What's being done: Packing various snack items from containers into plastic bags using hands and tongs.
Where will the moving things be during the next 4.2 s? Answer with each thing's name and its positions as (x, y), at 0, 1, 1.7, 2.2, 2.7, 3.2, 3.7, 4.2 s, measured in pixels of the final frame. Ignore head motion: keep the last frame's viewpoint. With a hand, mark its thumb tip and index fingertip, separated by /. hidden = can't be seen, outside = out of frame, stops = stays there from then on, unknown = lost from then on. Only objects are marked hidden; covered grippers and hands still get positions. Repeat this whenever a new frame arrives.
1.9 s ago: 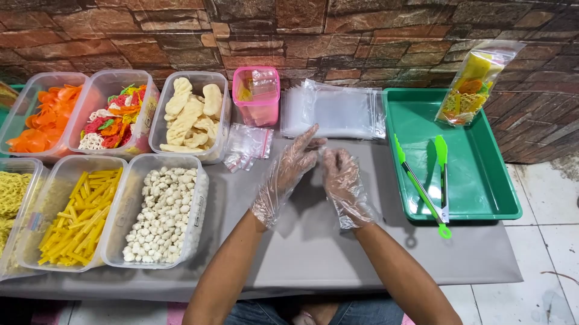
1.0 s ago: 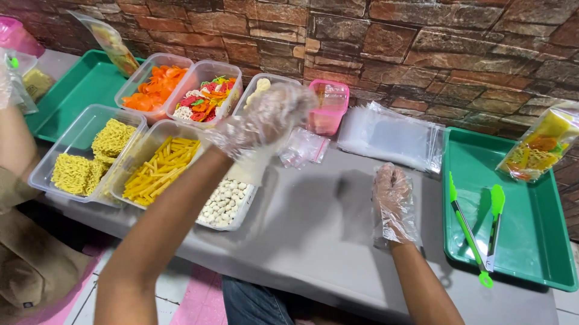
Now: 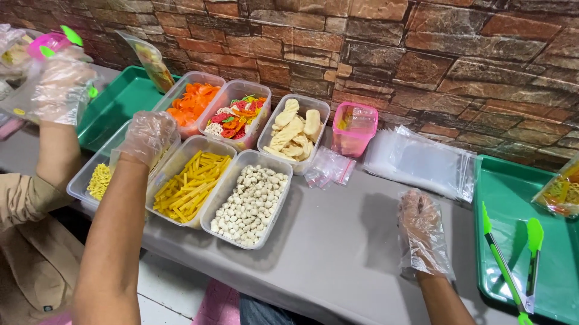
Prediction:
clear container of dried noodle blocks: (105, 175) (118, 173) (120, 162) (225, 168) (345, 204) (404, 227) (412, 230) (418, 226)
left hand: (165, 123)/(169, 133) (148, 138)/(147, 132) (152, 103)/(145, 107) (246, 115)/(250, 112) (382, 145)/(369, 146) (409, 142)/(395, 152) (422, 160)/(410, 171) (396, 147)/(389, 149)
right hand: (404, 195)/(396, 205) (416, 193)/(405, 208) (416, 191)/(404, 207) (413, 190)/(403, 198) (431, 191)/(418, 204) (432, 198)/(440, 202) (439, 198)/(443, 199) (461, 196)/(460, 201)

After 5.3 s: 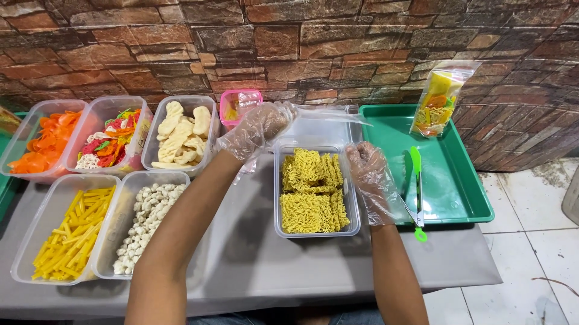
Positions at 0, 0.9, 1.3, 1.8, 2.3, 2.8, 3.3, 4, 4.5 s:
clear plastic zip bag: (324, 116) (315, 152) (305, 168) (303, 166) (262, 154) (265, 162) stops
left hand: (287, 122)/(288, 118) (272, 155)/(263, 146) (308, 209)/(275, 144) (336, 211)/(332, 135) (269, 177)/(289, 114) (276, 182)/(289, 120) (281, 192)/(287, 123) (275, 172)/(288, 124) (283, 177)/(290, 124)
right hand: (352, 144)/(351, 156) (383, 137)/(354, 142) (351, 157)/(349, 165) (328, 165)/(339, 172) (320, 137)/(319, 140) (308, 153)/(306, 156) (303, 156)/(300, 160) (305, 142)/(305, 152) (310, 143)/(307, 151)

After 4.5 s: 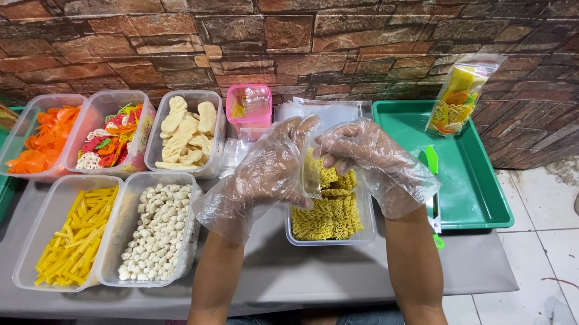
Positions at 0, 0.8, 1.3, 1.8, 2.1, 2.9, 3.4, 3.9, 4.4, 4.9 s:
clear plastic zip bag: (275, 166) (273, 160) (266, 157) (275, 163) (277, 163) (276, 163) (275, 161) (267, 159) (264, 161) (264, 163)
left hand: (297, 182)/(304, 123) (308, 184)/(314, 125) (315, 189)/(320, 126) (310, 192)/(314, 129) (313, 195)/(317, 131) (318, 195)/(321, 131) (319, 196)/(325, 127) (268, 140)/(306, 137) (278, 156)/(307, 151) (279, 162)/(303, 157)
right hand: (324, 144)/(321, 151) (325, 143)/(320, 147) (312, 148)/(316, 157) (321, 146)/(316, 155) (331, 140)/(321, 143) (327, 140)/(322, 147) (328, 140)/(323, 147) (324, 138)/(319, 143) (321, 144)/(314, 146) (309, 158)/(311, 163)

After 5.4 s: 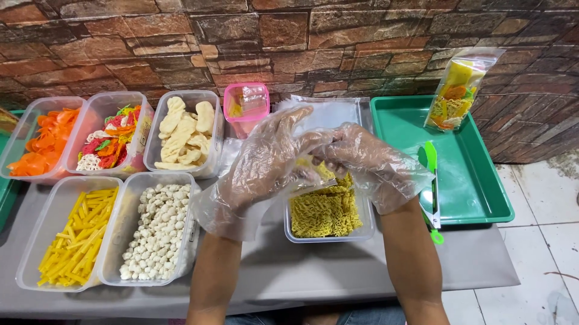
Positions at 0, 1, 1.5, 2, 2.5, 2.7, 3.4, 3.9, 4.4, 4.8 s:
clear plastic zip bag: (282, 177) (289, 193) (288, 191) (283, 155) (286, 147) (285, 146) (293, 145) (311, 135) (304, 145) (301, 143)
left hand: (264, 157)/(284, 151) (291, 158)/(305, 153) (289, 153)/(289, 128) (333, 201)/(316, 107) (332, 183)/(322, 117) (335, 181)/(324, 117) (351, 172)/(336, 114) (266, 126)/(247, 113) (253, 145)/(248, 151) (254, 152)/(254, 157)
right hand: (314, 152)/(314, 159) (313, 168)/(310, 174) (316, 170)/(304, 170) (349, 126)/(333, 131) (325, 148)/(323, 144) (330, 135)/(338, 134) (326, 147)/(316, 126) (334, 139)/(329, 126) (315, 158)/(318, 130) (319, 164)/(328, 133)

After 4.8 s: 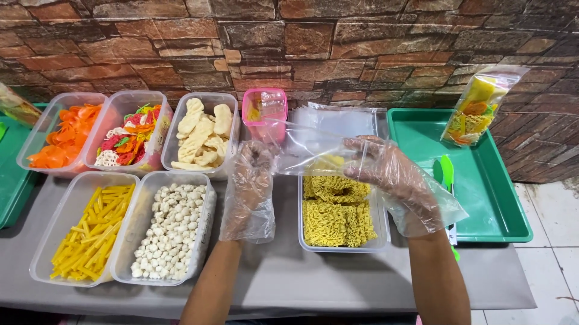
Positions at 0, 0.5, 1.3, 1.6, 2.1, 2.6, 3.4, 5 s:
clear plastic zip bag: (318, 152) (317, 160) (320, 148) (317, 146) (321, 157) (317, 161) (321, 147) (295, 168)
left hand: (270, 158)/(269, 162) (266, 160)/(261, 144) (272, 175)/(270, 182) (264, 168)/(264, 174) (262, 156)/(259, 150) (248, 152)/(253, 154) (260, 162)/(255, 152) (297, 156)/(315, 132)
right hand: (338, 174)/(346, 143) (330, 180)/(339, 146) (345, 165)/(344, 138) (353, 160)/(347, 139) (349, 170)/(349, 143) (335, 179)/(335, 149) (377, 165)/(358, 142) (323, 171)/(316, 155)

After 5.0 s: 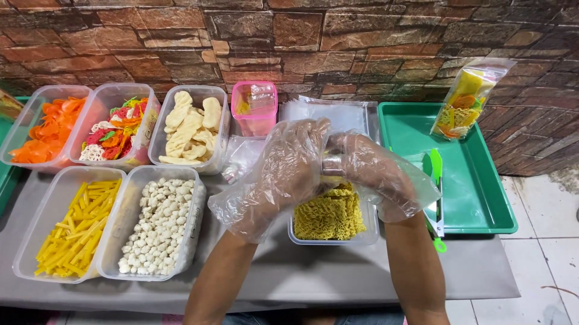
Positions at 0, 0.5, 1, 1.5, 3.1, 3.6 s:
clear plastic zip bag: (285, 161) (274, 155) (282, 152) (285, 151) (283, 159) (280, 163)
left hand: (287, 148)/(306, 124) (287, 127)/(314, 121) (300, 137)/(323, 116) (321, 164)/(326, 119) (322, 184)/(322, 129) (283, 146)/(312, 132)
right hand: (313, 163)/(306, 147) (299, 170)/(306, 156) (311, 161)/(318, 158) (324, 136)/(321, 137) (407, 134)/(392, 132) (406, 190)/(445, 196)

